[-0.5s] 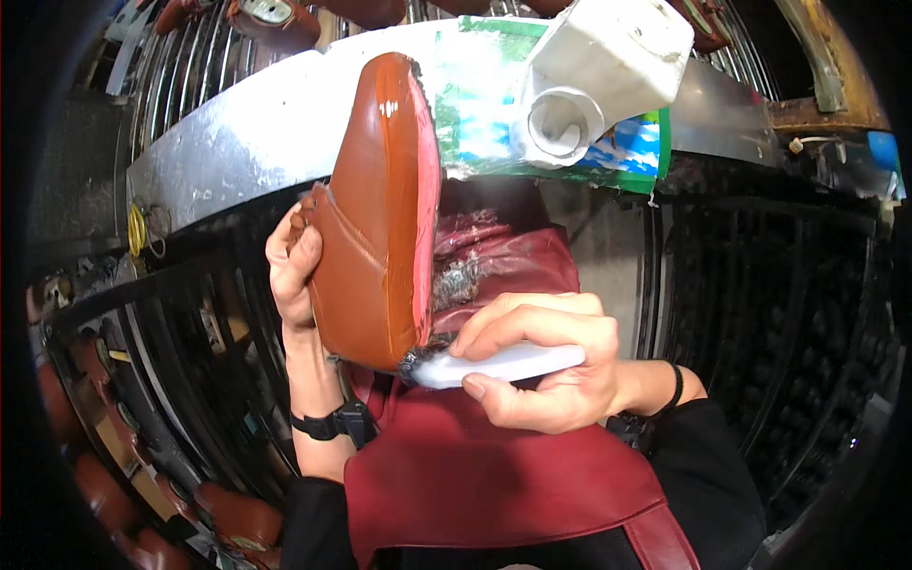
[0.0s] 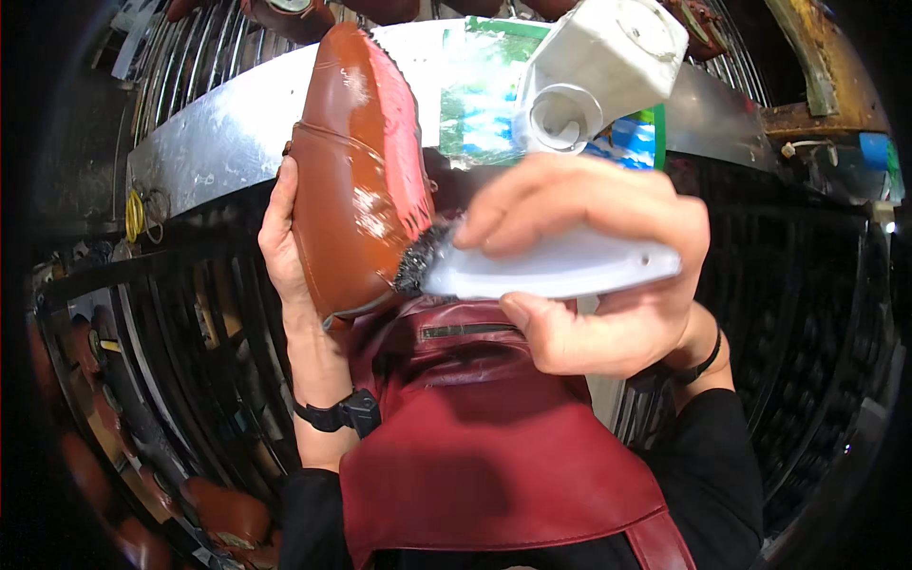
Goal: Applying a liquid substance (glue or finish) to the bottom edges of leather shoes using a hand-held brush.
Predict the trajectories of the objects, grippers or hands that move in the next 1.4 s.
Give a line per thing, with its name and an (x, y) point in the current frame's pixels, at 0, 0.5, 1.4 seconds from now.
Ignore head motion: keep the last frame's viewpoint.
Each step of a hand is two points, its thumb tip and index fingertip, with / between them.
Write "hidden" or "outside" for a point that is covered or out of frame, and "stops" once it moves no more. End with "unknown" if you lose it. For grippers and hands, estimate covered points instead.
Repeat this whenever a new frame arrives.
brown leather shoe: (356, 178) (339, 167) (216, 52)
white-handled brush: (539, 265) (459, 29) hidden
left hand: (286, 166)/(327, 144) (355, 166)/(327, 123) (202, 22)/(189, 32)
right hand: (529, 291)/(502, 245) outside (607, 139)/(647, 106)

